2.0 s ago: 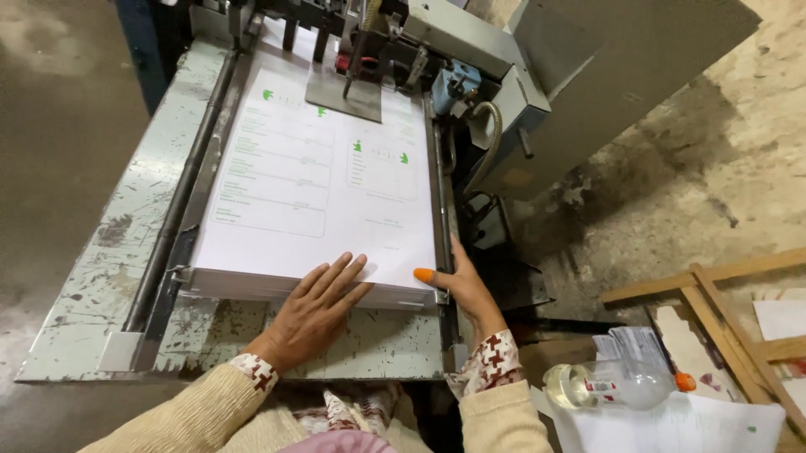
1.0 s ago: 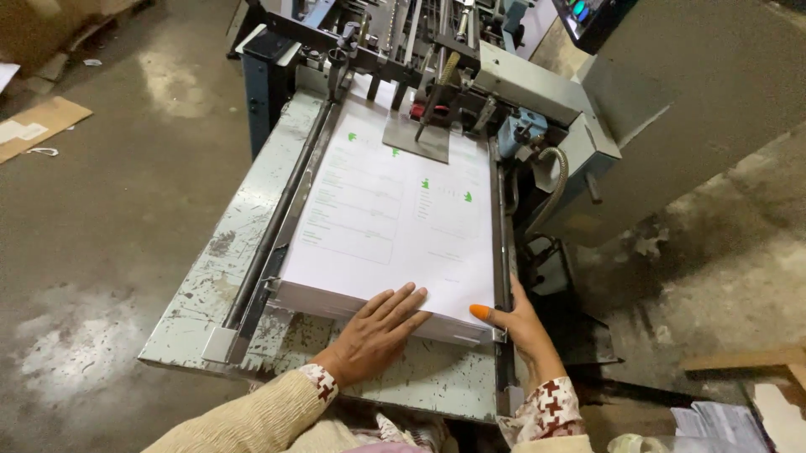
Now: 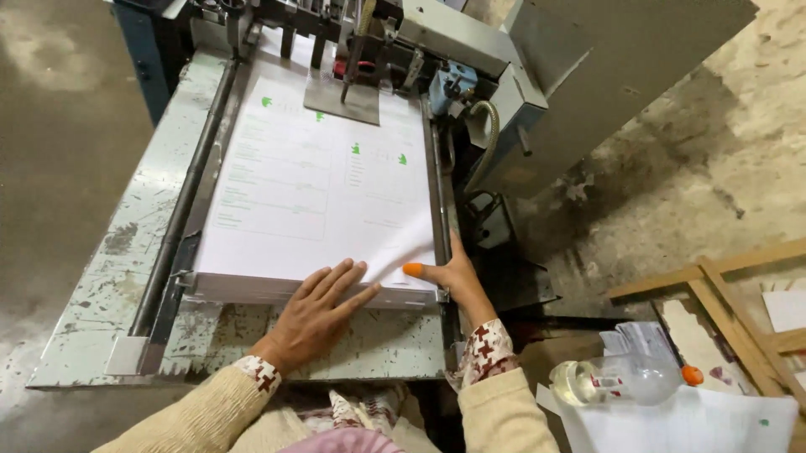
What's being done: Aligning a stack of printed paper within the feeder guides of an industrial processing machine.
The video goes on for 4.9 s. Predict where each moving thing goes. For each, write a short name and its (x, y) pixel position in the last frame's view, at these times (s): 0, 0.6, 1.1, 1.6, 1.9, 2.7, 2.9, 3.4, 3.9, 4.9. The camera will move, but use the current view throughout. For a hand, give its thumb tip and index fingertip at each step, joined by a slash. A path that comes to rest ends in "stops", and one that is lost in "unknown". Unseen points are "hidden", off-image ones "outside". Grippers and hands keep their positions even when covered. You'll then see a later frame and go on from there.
right hand: (393, 271)/(443, 223) (398, 276)/(445, 226) (404, 278)/(446, 230) (399, 275)/(444, 225) (404, 278)/(447, 229) (402, 277)/(444, 229) (406, 278)/(446, 230) (398, 270)/(441, 224) (417, 276)/(444, 227) (416, 272)/(447, 229)

